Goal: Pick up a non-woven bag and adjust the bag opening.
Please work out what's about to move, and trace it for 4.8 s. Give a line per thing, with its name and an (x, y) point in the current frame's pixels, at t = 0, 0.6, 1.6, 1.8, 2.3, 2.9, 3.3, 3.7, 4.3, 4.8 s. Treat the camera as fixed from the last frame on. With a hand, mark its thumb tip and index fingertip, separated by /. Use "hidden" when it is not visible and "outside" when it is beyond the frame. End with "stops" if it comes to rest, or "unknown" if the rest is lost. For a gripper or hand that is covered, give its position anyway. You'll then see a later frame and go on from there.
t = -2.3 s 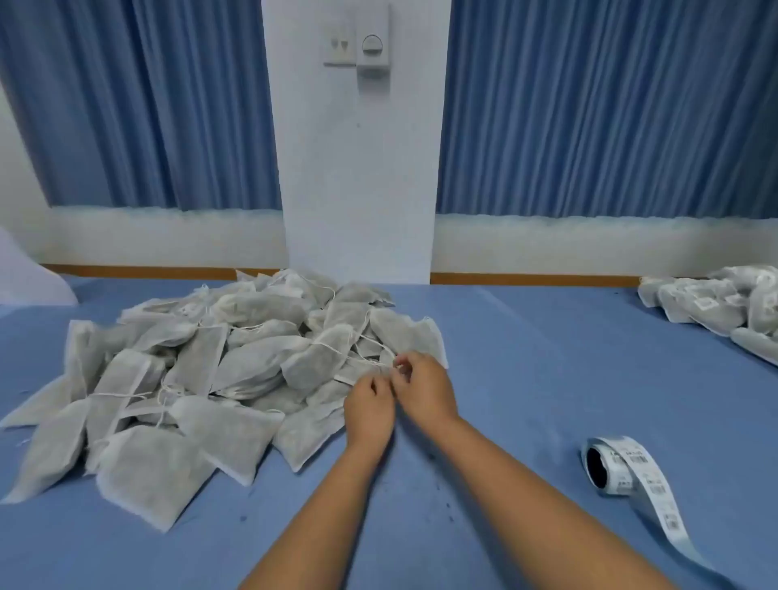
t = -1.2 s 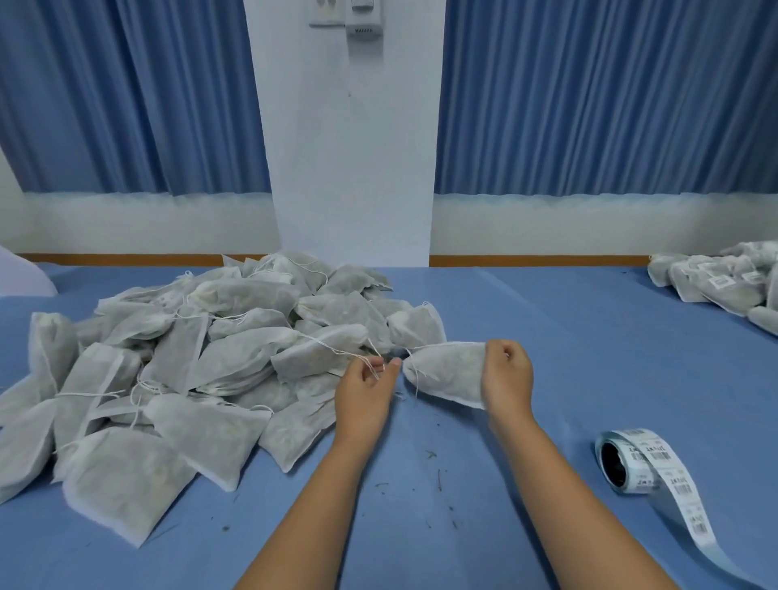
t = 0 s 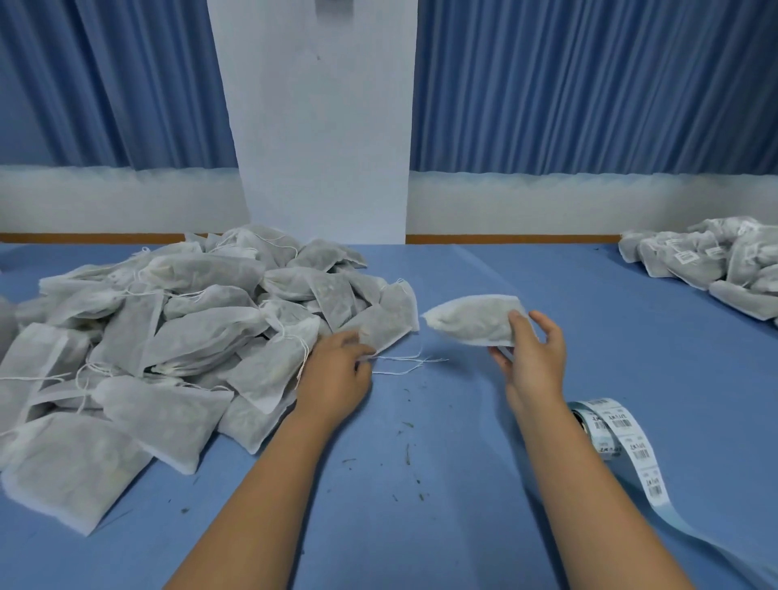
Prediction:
white non-woven drawstring bag: (477, 320) (378, 334) (392, 386) (386, 382) (383, 396) (380, 391) (391, 383) (392, 387) (385, 389) (386, 394)
left hand: (360, 357)/(371, 348) (398, 339)/(403, 348) (412, 359)/(427, 360) (401, 344)/(414, 331) (403, 361)/(414, 383) (398, 353)/(407, 371) (411, 347)/(417, 350) (404, 348)/(411, 363) (400, 353)/(407, 364) (402, 352)/(409, 370)
right hand: (512, 314)/(523, 312) (403, 345)/(389, 360) (428, 337)/(428, 340) (407, 354)/(400, 361) (409, 362)/(404, 341) (408, 366)/(407, 373) (422, 358)/(424, 365) (409, 356)/(422, 353) (412, 357)/(408, 373) (421, 360)/(412, 359)

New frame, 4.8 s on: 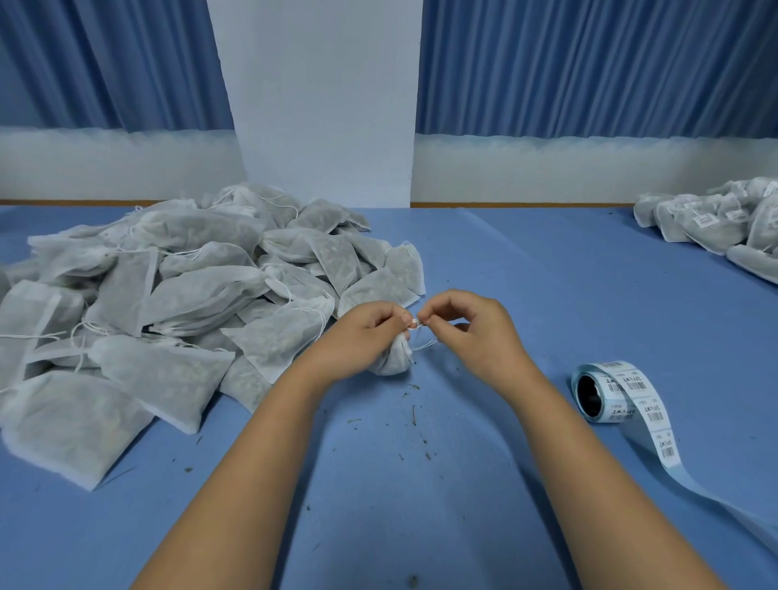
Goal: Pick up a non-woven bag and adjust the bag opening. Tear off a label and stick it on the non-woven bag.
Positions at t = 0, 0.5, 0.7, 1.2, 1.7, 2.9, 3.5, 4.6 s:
white non-woven drawstring bag: (393, 355) (391, 355) (390, 356) (402, 350) (398, 375) (384, 325) (425, 348) (438, 363)
roll of barcode labels with blue backing strip: (604, 392) (604, 392) (604, 392) (604, 392) (604, 392) (604, 392) (626, 387) (492, 371)
left hand: (409, 312)/(416, 330) (408, 312)/(417, 329) (407, 312)/(417, 327) (427, 327)/(428, 344) (422, 327)/(409, 344) (368, 284)/(378, 302) (434, 329)/(434, 334) (450, 335)/(459, 343)
right hand: (429, 320)/(420, 319) (411, 323)/(410, 323) (411, 322)/(414, 325) (426, 309)/(420, 315) (447, 302)/(435, 314) (400, 322)/(400, 328) (535, 324)/(524, 311) (497, 337)/(485, 307)

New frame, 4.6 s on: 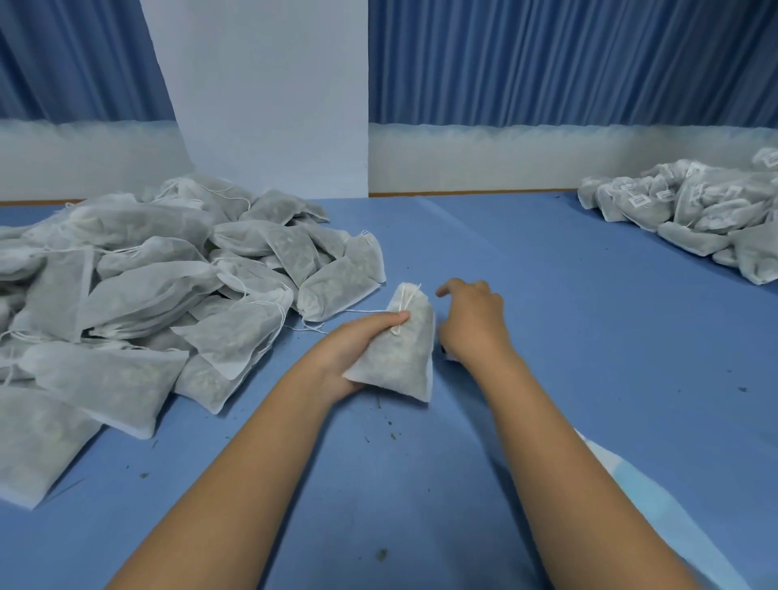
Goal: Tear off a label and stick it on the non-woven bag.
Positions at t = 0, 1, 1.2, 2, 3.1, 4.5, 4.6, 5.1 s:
white non-woven drawstring bag: (399, 347) (361, 325) (362, 339) (354, 344) (357, 345) (365, 326) (367, 325) (375, 345)
roll of barcode labels with blue backing strip: (450, 349) (394, 311) (402, 327) (368, 305) (371, 305) (418, 364) stops
white barcode label: hidden hidden hidden hidden (395, 354) (405, 246) (404, 243) (382, 249)
white barcode label: hidden (412, 339) (407, 345) (406, 355) (425, 393) (428, 380) stops
left hand: (408, 318)/(418, 326) (364, 301)/(368, 301) (373, 310)/(375, 312) (375, 327)/(374, 325) (379, 326)/(383, 323) (380, 324)/(381, 317) (383, 326)/(382, 317) (400, 331)/(394, 336)
right hand: (454, 318)/(442, 289) (410, 349)/(406, 321) (410, 352)/(409, 329) (403, 365)/(397, 343) (406, 354)/(404, 341) (404, 273)/(413, 255) (395, 283)/(408, 256) (375, 314)/(377, 264)

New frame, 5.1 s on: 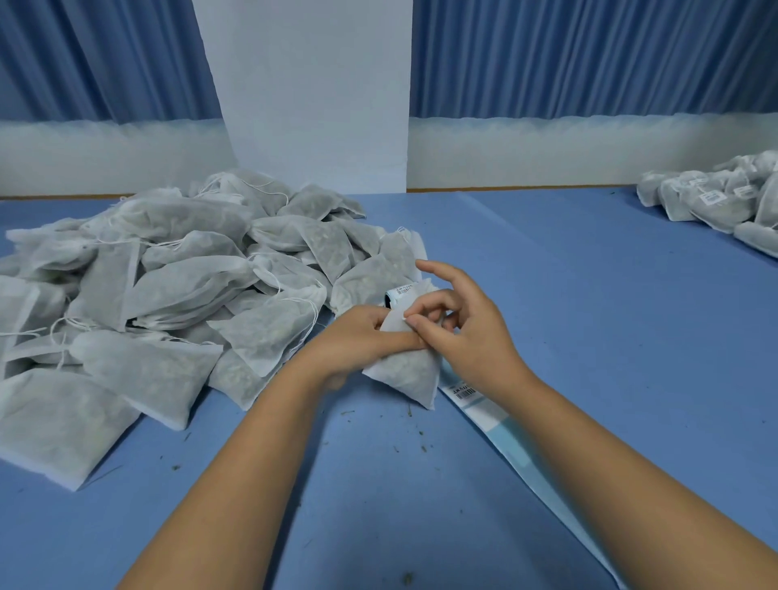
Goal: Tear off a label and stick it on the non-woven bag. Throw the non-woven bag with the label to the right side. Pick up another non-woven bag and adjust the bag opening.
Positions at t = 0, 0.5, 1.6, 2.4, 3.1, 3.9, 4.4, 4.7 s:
white non-woven drawstring bag: (408, 350) (409, 341) (412, 333) (408, 330) (509, 193) (602, 256) stops
white non-woven drawstring bag: (269, 328) (269, 328) (269, 328) (269, 328) (254, 329) (382, 311) (379, 331) (377, 345)
white barcode label: (421, 248) (426, 249) (413, 307) (411, 308) (524, 175) (591, 249) stops
left hand: (435, 336)/(429, 340) (418, 322)/(429, 328) (417, 329)/(424, 313) (404, 292)/(415, 311) (333, 289)/(335, 291) (391, 307)/(405, 295) (380, 298)/(390, 297) (419, 318)/(415, 313)
right hand: (410, 317)/(414, 264) (427, 326)/(419, 262) (425, 304)/(419, 305) (414, 309)/(411, 315) (471, 271)/(487, 238) (410, 324)/(408, 288) (406, 322)/(403, 324) (417, 314)/(412, 321)

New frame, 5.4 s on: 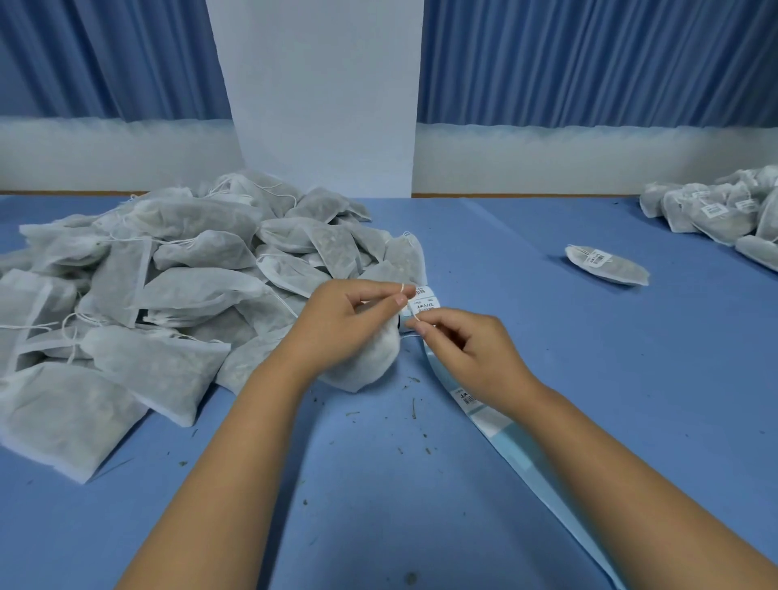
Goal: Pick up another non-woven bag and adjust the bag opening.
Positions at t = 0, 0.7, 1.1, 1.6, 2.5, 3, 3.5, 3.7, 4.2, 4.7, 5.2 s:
white non-woven drawstring bag: (365, 355) (366, 370) (369, 372) (367, 372) (360, 373) (363, 375) (365, 375) (366, 379) (375, 377) (380, 386) (373, 367)
left hand: (402, 297)/(416, 293) (408, 306)/(419, 330) (407, 314)/(419, 336) (411, 318)/(408, 335) (401, 314)/(405, 330) (404, 312)/(410, 334) (411, 318)/(410, 338) (427, 350)/(415, 341) (421, 322)/(418, 344) (418, 334)/(407, 356) (419, 335)/(399, 329)
right hand: (418, 322)/(408, 328) (427, 326)/(423, 320) (417, 329)/(415, 334) (407, 337)/(426, 330) (415, 328)/(407, 331) (422, 330)/(413, 328) (411, 331)/(412, 330) (416, 324)/(412, 326) (446, 300)/(443, 305) (452, 311)/(440, 318) (471, 289)/(466, 296)

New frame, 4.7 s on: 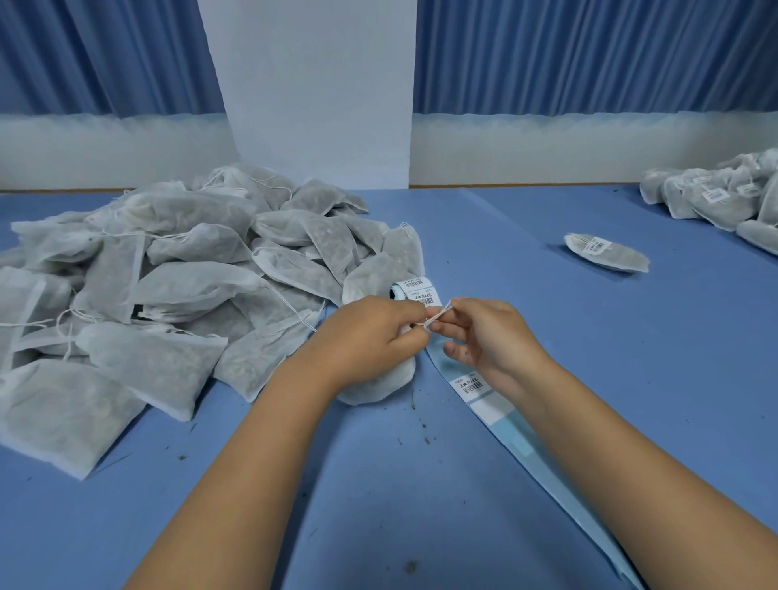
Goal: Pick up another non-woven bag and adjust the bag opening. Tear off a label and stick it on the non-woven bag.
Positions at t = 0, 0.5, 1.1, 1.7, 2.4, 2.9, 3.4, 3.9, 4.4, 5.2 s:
white non-woven drawstring bag: (378, 377) (370, 358) (389, 320) (402, 311) (420, 345) (404, 315) (403, 323) (389, 312) (385, 309) (407, 345)
roll of barcode labels with blue backing strip: (415, 294) (415, 294) (415, 294) (415, 294) (415, 294) (400, 283) (404, 277) stops
white barcode label: (470, 386) (470, 386) (470, 386) (470, 386) (470, 386) (440, 364) (435, 350) (425, 338) (423, 335) (455, 258)
left hand: (415, 325)/(405, 347) (417, 326)/(396, 320) (394, 265)/(376, 298) (402, 291)/(395, 306) (422, 329)/(423, 334) (399, 305)/(399, 304) (406, 312)/(414, 310) (396, 314)/(418, 312) (390, 312)/(415, 309) (410, 324)/(410, 330)
right hand: (450, 301)/(438, 308) (468, 278)/(464, 286) (398, 318)/(397, 322) (424, 305)/(425, 307) (444, 358)/(445, 327) (446, 350)/(455, 336) (440, 330)/(437, 322) (432, 335)/(424, 323) (435, 329)/(428, 321) (471, 281)/(467, 269)

